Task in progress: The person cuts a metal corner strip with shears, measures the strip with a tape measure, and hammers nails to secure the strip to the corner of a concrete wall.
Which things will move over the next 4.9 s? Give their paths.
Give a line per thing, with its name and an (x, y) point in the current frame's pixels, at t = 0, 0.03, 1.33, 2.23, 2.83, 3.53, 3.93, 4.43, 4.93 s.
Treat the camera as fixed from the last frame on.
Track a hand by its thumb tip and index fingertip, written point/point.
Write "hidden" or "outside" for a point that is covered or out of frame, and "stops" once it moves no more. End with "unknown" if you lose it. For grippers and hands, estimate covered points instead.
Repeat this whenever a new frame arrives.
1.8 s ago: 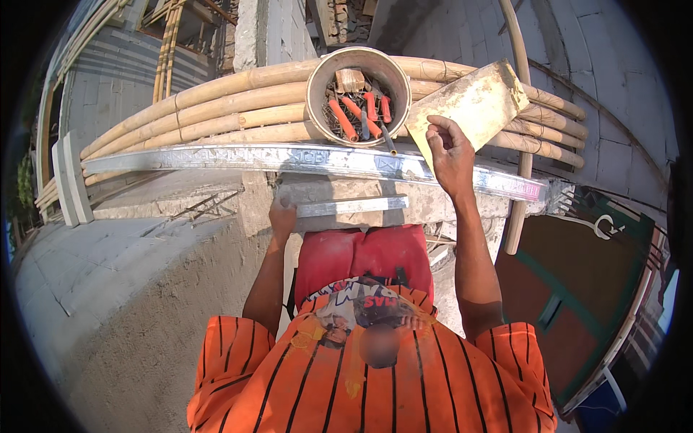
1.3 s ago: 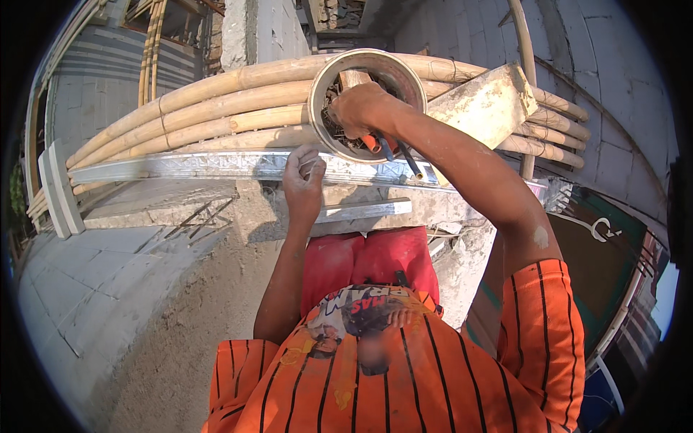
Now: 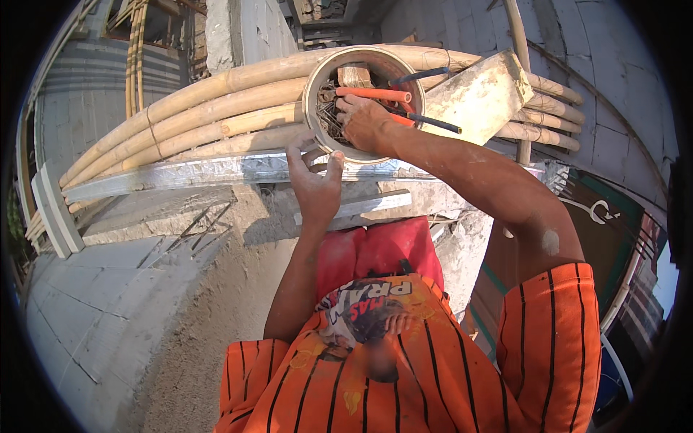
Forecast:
orange-handled shears: (374, 100) (373, 98) (373, 92) (390, 91) (348, 95) (345, 124) (367, 129) stops
small wooden block: (354, 77) (354, 77) (354, 77) (350, 75) (357, 86) (363, 99) (361, 83) (351, 81) (343, 80)
left hand: (339, 155)/(313, 134) (340, 155)/(314, 134) (339, 154)/(309, 134) (339, 153)/(313, 134) (337, 152)/(313, 132) (345, 153)/(319, 134) (345, 152)/(320, 132) (381, 93)/(397, 85) (351, 138)/(361, 126)
right hand: (352, 133)/(356, 129) (358, 132)/(362, 128) (362, 131)/(365, 127) (343, 105)/(334, 95) (370, 100)/(368, 87) (364, 135)/(364, 126) (356, 103)/(354, 93) (339, 190)/(335, 157) (340, 230)/(330, 197)

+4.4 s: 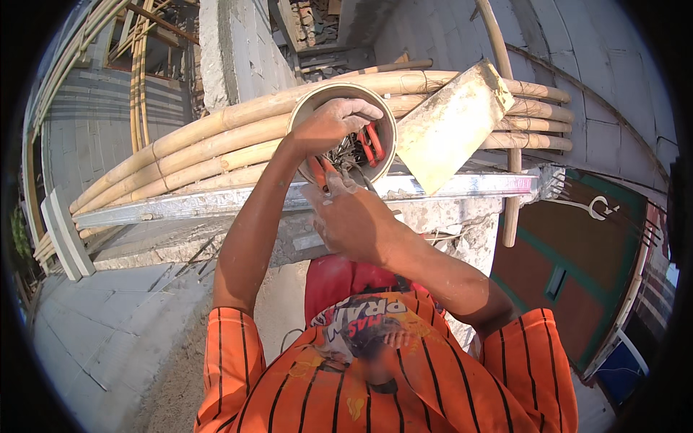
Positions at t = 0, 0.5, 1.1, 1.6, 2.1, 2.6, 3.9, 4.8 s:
dark-handled pincers: (358, 175) (358, 175) (358, 175) (368, 160) (338, 178) (337, 196) (333, 178) (329, 179)
small wooden block: (336, 113) (328, 112) (312, 127) (307, 124) (300, 124) (288, 144) stops
left hand: (357, 125)/(374, 115) (338, 167)/(347, 155) (356, 145)/(356, 143) (338, 151)/(339, 151) (333, 139)/(334, 137) (343, 148)/(343, 144) (320, 131)/(326, 130) (309, 137)/(310, 136)
right hand: (321, 218)/(318, 188) (323, 254)/(312, 225) (371, 210)/(364, 186) (375, 189)/(395, 149) (339, 222)/(337, 208) (342, 217)/(328, 200) (336, 200)/(332, 192) (334, 199)/(329, 193)

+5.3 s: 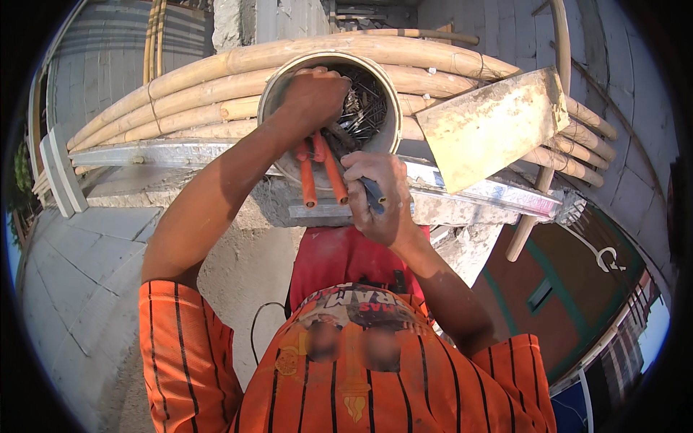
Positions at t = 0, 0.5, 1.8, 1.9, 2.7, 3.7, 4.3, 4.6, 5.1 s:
plastic bucket of nails: (330, 120) (330, 120) (330, 120) (330, 120) (330, 120) (330, 120) (329, 118) (327, 106) (321, 95)
dark-handled pincers: (358, 171) hidden (356, 175) (355, 176) (363, 175) (369, 178) (389, 150) (446, 174) (376, 170)
left hand: (333, 99)/(334, 94) (337, 93)/(335, 88) (351, 111)/(346, 96) (350, 111)/(348, 98) (337, 147)/(363, 132) (355, 105)/(344, 99) (301, 99)/(294, 69) (297, 148)/(305, 144) (287, 127)/(301, 117)

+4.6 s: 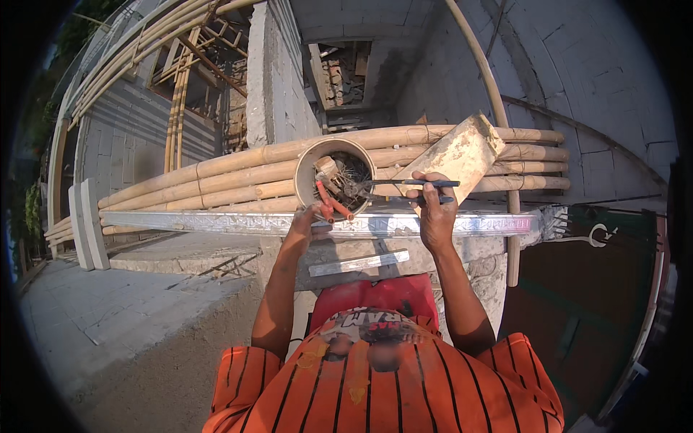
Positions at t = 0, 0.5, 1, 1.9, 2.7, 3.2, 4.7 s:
plastic bucket of nails: (336, 180) (336, 175) (417, 206) (460, 308) (442, 268) stops
dark-handled pincers: (409, 189) (372, 211) (402, 246) (390, 368) (275, 361) (284, 362) (415, 354)
left hand: (319, 207)/(323, 207) (311, 194)/(320, 188) (355, 218)/(368, 212) (434, 283)/(434, 287) (423, 256)/(424, 259) (416, 251)/(415, 251) (316, 320)/(315, 308)
right hand: (426, 184)/(424, 177) (399, 230)/(391, 220) (395, 289)/(384, 264) (383, 371)/(378, 364) (269, 360)/(263, 354) (274, 360)/(270, 356) (402, 368)/(402, 366)

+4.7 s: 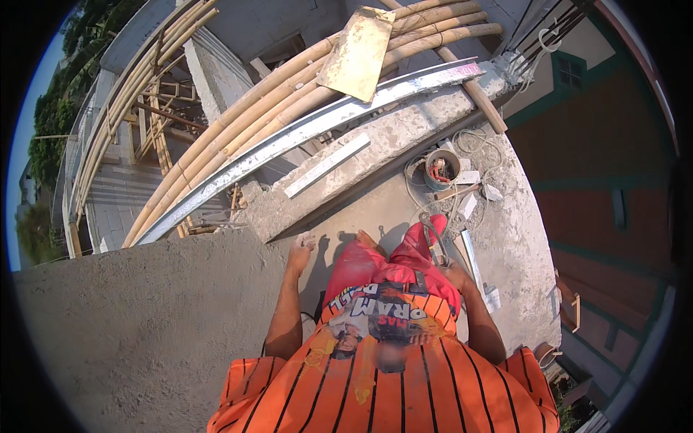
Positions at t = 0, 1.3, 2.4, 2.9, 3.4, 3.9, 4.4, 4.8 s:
dark-handled pincers: (437, 245) outside hidden outside outside outside outside outside
left hand: (313, 243)/(310, 234) (68, 267)/(42, 274) (142, 69)/(138, 86) (126, 184)/(132, 193) (114, 191)/(121, 194) (111, 152)/(111, 157) (93, 115)/(97, 116) (98, 66)/(102, 68)
right hand: (431, 268)/(431, 266) outside outside outside outside outside outside outside

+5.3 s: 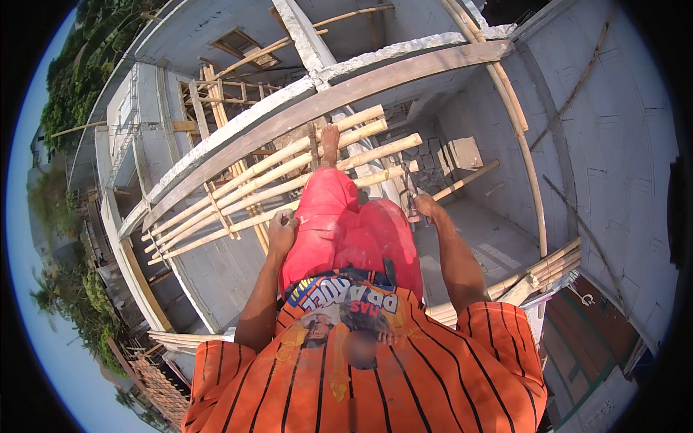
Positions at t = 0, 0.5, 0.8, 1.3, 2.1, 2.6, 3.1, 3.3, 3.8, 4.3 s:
dark-handled pincers: (413, 195) (356, 173) (353, 161) (352, 163) (353, 155) (349, 164) (349, 167) (348, 167) (344, 168) (342, 164)
left hand: (294, 221)/(291, 213) (322, 164)/(316, 153) (318, 157)/(315, 146) stops
right hand: (414, 204)/(409, 192) (354, 176)/(352, 177) (349, 163)/(347, 164) (350, 166)/(348, 166) (349, 156)/(347, 154) (342, 171)/(342, 171) (345, 175)/(346, 175) (343, 177)/(344, 177) (337, 174)/(340, 174) (335, 170)/(342, 170)

